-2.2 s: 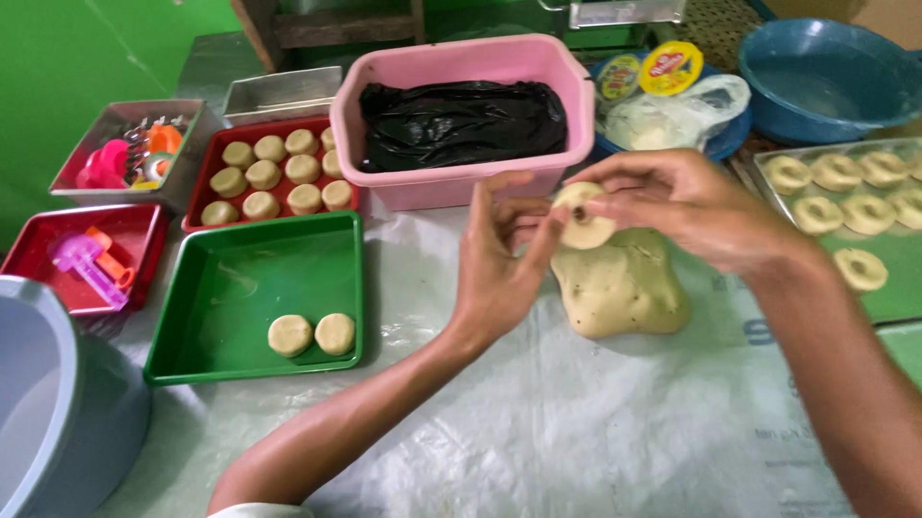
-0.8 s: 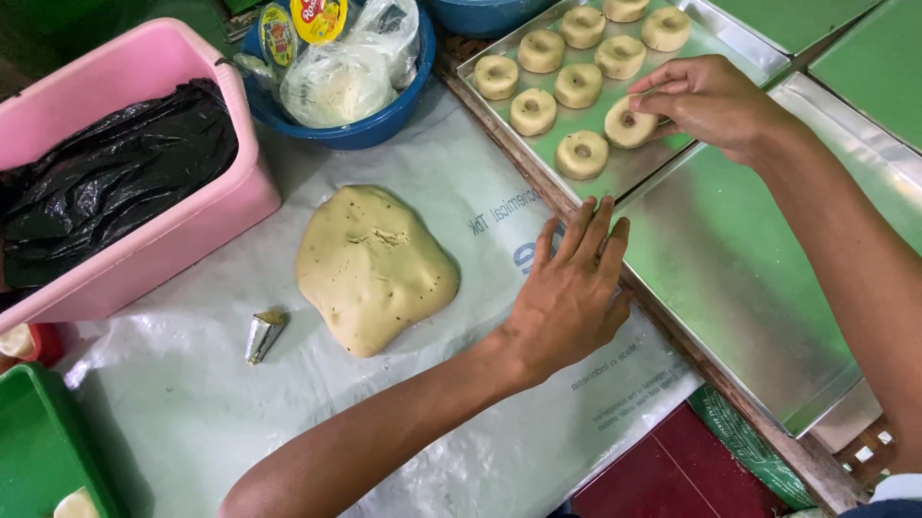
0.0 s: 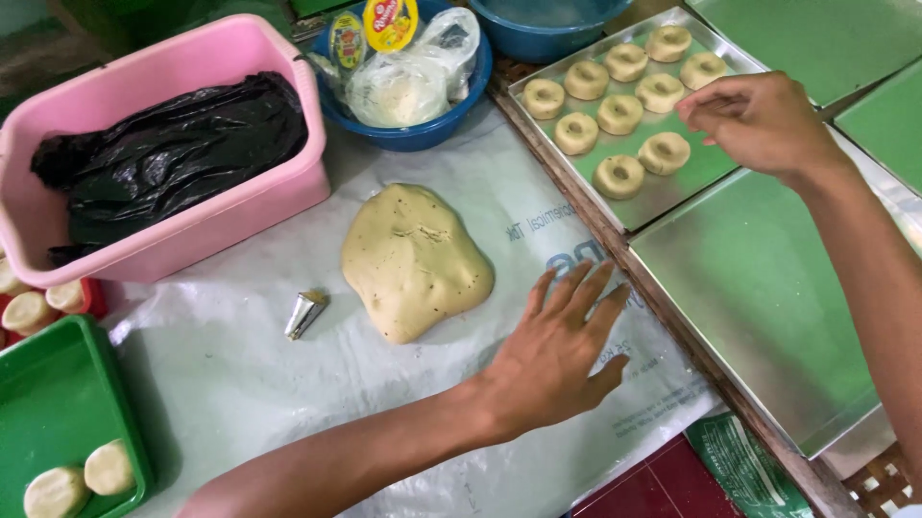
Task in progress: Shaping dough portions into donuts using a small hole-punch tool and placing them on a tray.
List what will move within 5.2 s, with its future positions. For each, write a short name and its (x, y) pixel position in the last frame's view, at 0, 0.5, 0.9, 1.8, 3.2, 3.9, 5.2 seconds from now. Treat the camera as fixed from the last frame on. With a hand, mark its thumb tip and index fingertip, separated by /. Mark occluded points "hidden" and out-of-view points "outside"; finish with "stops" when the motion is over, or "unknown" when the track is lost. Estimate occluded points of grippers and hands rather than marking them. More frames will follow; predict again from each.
round dough piece: (55, 494) (55, 494) (55, 494) (60, 485) (62, 489) (202, 320) (257, 322)
left hand: (620, 360)/(621, 285) (397, 417)/(392, 341) (291, 452)/(288, 417) (218, 390)/(165, 341) (175, 395)/(107, 359) (133, 389)/(133, 358) (250, 355)/(217, 312)
right hand: (701, 124)/(682, 112) (531, 206)/(518, 194) (279, 352)/(288, 344) outside (27, 517)/outside (161, 346)/(139, 310) (286, 331)/(272, 304)

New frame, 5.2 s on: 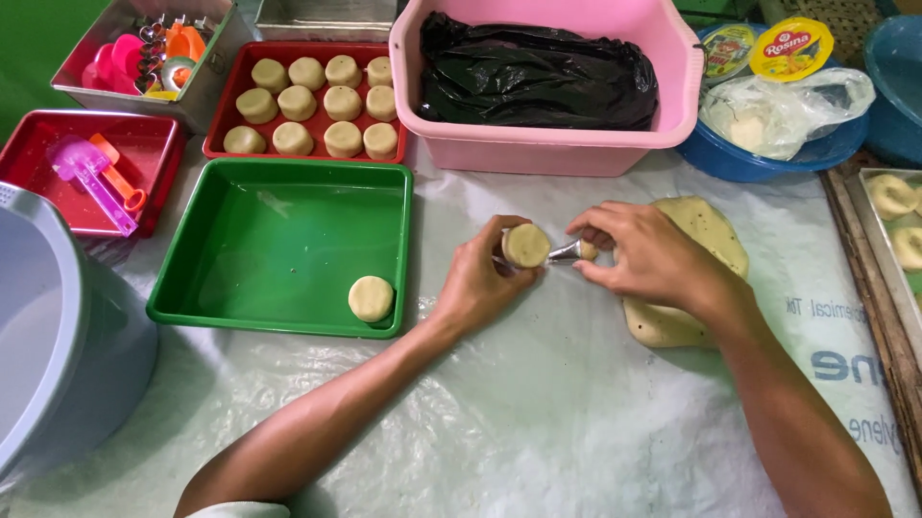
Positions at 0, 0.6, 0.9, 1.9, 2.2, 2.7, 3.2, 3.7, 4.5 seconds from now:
round dough piece: (526, 246) (544, 265) (541, 265) stops
metal cone hole-punch tip: (572, 252) (572, 227) (559, 238) (554, 251) (551, 256) (544, 256) (538, 260) (541, 256) (540, 266)
left hand: (537, 273)/(528, 223) (553, 294)/(533, 241) (552, 295)/(536, 249) (547, 294)/(534, 251) stops
right hand: (582, 270)/(579, 241) (570, 244)/(562, 213) (559, 254)/(549, 227) (565, 261)/(553, 245) (563, 265)/(552, 254) (550, 267)/(544, 256) (543, 273)/(548, 265) (545, 266)/(548, 256) (545, 280)/(541, 262)

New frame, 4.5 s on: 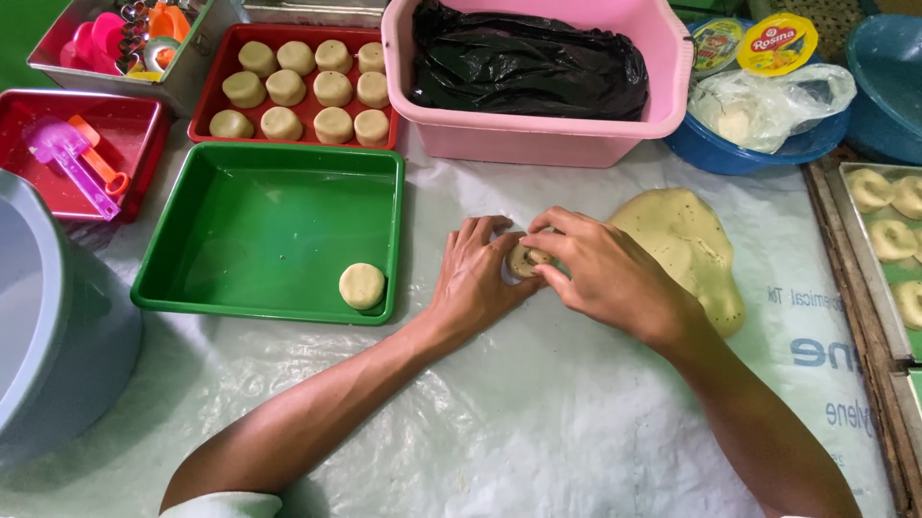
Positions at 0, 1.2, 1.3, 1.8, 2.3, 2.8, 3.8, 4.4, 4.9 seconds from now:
round dough piece: (527, 259) (538, 261) (538, 261) (534, 263) (546, 266) (565, 266) stops
metal cone hole-punch tip: (534, 256) (536, 251) (536, 250) (534, 254) (587, 223) (596, 224) stops
left hand: (536, 284)/(522, 243) (537, 285)/(524, 242) (537, 285)/(523, 243) (536, 284)/(524, 244) (544, 285)/(541, 208) (547, 284)/(559, 239) (539, 275)/(565, 237) (542, 291)/(560, 238) (545, 291)/(554, 239)
right hand: (537, 271)/(534, 253) (536, 261)/(556, 247) (535, 263)/(549, 240) (527, 267)/(531, 239) (575, 226)/(585, 197) (584, 226)/(597, 199) (580, 228)/(591, 207) stops

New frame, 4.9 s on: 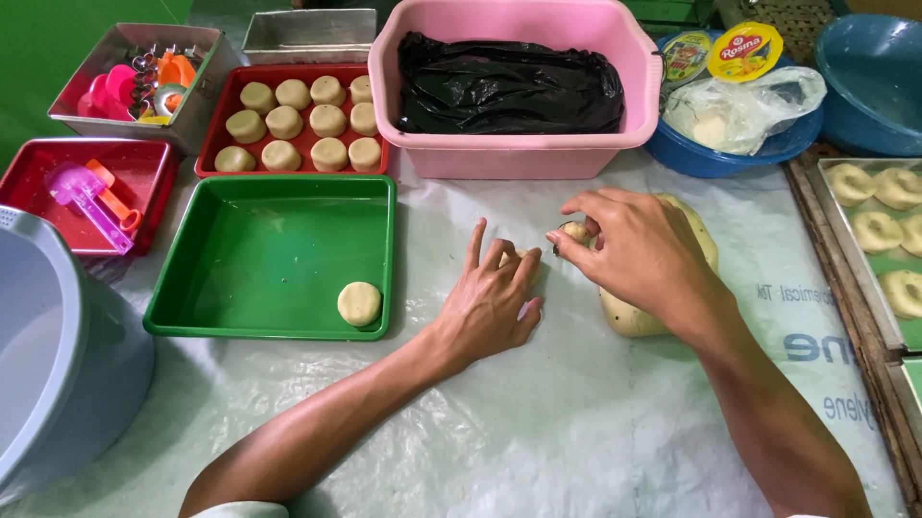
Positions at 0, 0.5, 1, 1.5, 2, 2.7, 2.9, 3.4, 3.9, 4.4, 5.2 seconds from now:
round dough piece: (514, 263) (514, 263) (514, 263) (514, 263) (514, 263) (514, 263) (514, 263) (532, 275) (525, 271) (529, 275) (906, 231)
metal cone hole-punch tip: (569, 236) (573, 240) (572, 249) (571, 251) (555, 250) (541, 246) (539, 249) (547, 258) hidden hidden hidden
left hand: (532, 298)/(537, 247) (533, 299)/(542, 241) (533, 298)/(542, 245) (535, 300)/(539, 251) (535, 302)/(544, 250) (531, 293)/(534, 260) (529, 295)/(532, 268) (527, 275)/(532, 253) (519, 277)/(508, 260) (523, 284)/(514, 246) (731, 244)/(710, 204)
right hand: (557, 237)/(567, 216) (565, 241)/(570, 222) (575, 244)/(572, 237) (577, 243)/(577, 240) (571, 237)/(573, 242) (567, 239)/(562, 239) (559, 245)/(563, 249) (550, 257)/(572, 265) (531, 274)/(537, 267) (537, 276)/(533, 257) (800, 230)/(773, 184)

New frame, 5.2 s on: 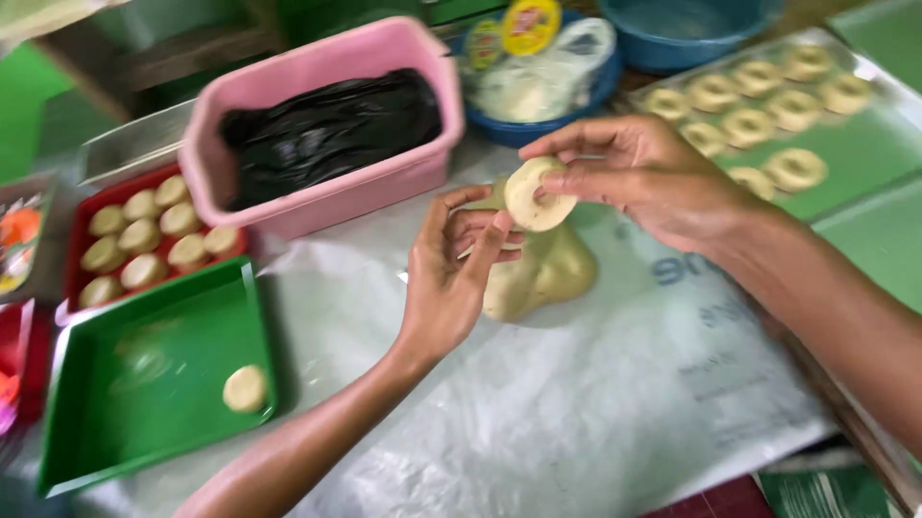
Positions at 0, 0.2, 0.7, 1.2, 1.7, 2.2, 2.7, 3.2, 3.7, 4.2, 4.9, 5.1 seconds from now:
round dough piece: (540, 194) (719, 138) (873, 144) (857, 158) (842, 159) (842, 159) hidden hidden hidden hidden hidden hidden
round dough piece: (246, 388) (246, 388) (246, 388) (246, 388) (246, 388) (246, 388) (246, 388) (246, 388) (234, 405) (232, 408) (253, 310) (351, 304)
left hand: (502, 226)/(490, 191) (602, 278)/(610, 229) (770, 330)/(789, 271) (770, 333)/(785, 277) (736, 361)/(753, 299) (595, 418)/(607, 375) (397, 417)/(399, 381) (332, 374)/(326, 388) (331, 359)/(312, 324) (342, 358)/(324, 324) (335, 356)/(290, 318) (327, 358)/(275, 312)
right hand: (558, 192)/(527, 158) (723, 135)/(703, 96) (878, 134)/(873, 119) (857, 145)/(848, 138) (857, 134)/(852, 131) (640, 186)/(633, 165) (370, 313)/(364, 294) (192, 409)/(187, 389) (235, 419)/(221, 395) (232, 405)/(233, 395) (251, 305)/(234, 276) (347, 303)/(337, 283)

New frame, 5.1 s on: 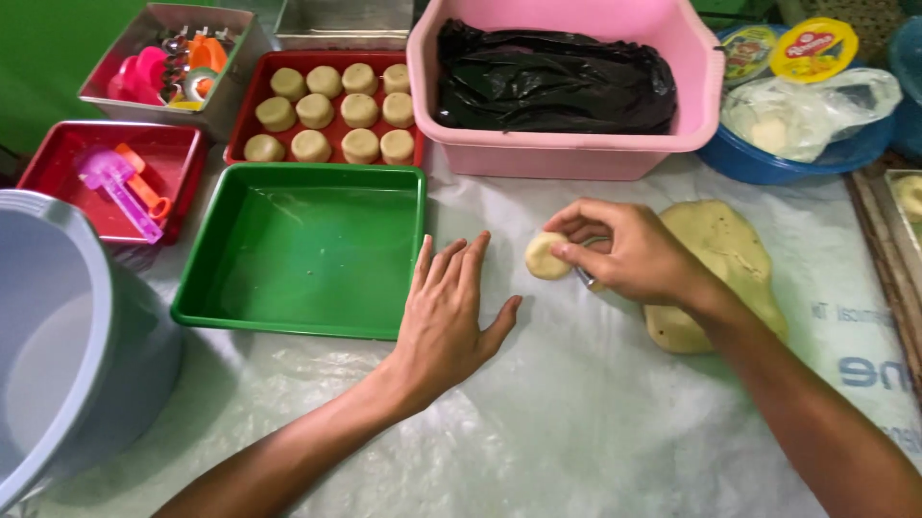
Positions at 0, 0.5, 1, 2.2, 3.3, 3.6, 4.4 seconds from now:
round dough piece: (547, 255) (530, 260) (523, 249) (542, 276) stops
metal cone hole-punch tip: (589, 278) (589, 272) (589, 266) (578, 222) (550, 253) (547, 259) (539, 264)
left hand: (515, 299)/(486, 233) (534, 258)/(512, 226) (533, 243)/(517, 223) (551, 309)/(548, 250) (553, 308)/(539, 257) (556, 304)/(536, 259) (555, 300)/(533, 261)
right hand: (556, 253)/(547, 228) (547, 252)/(538, 224) (576, 278)/(576, 244) (582, 241)/(571, 214) (561, 268)/(546, 251) (555, 271)/(546, 260) (546, 277)/(540, 266)

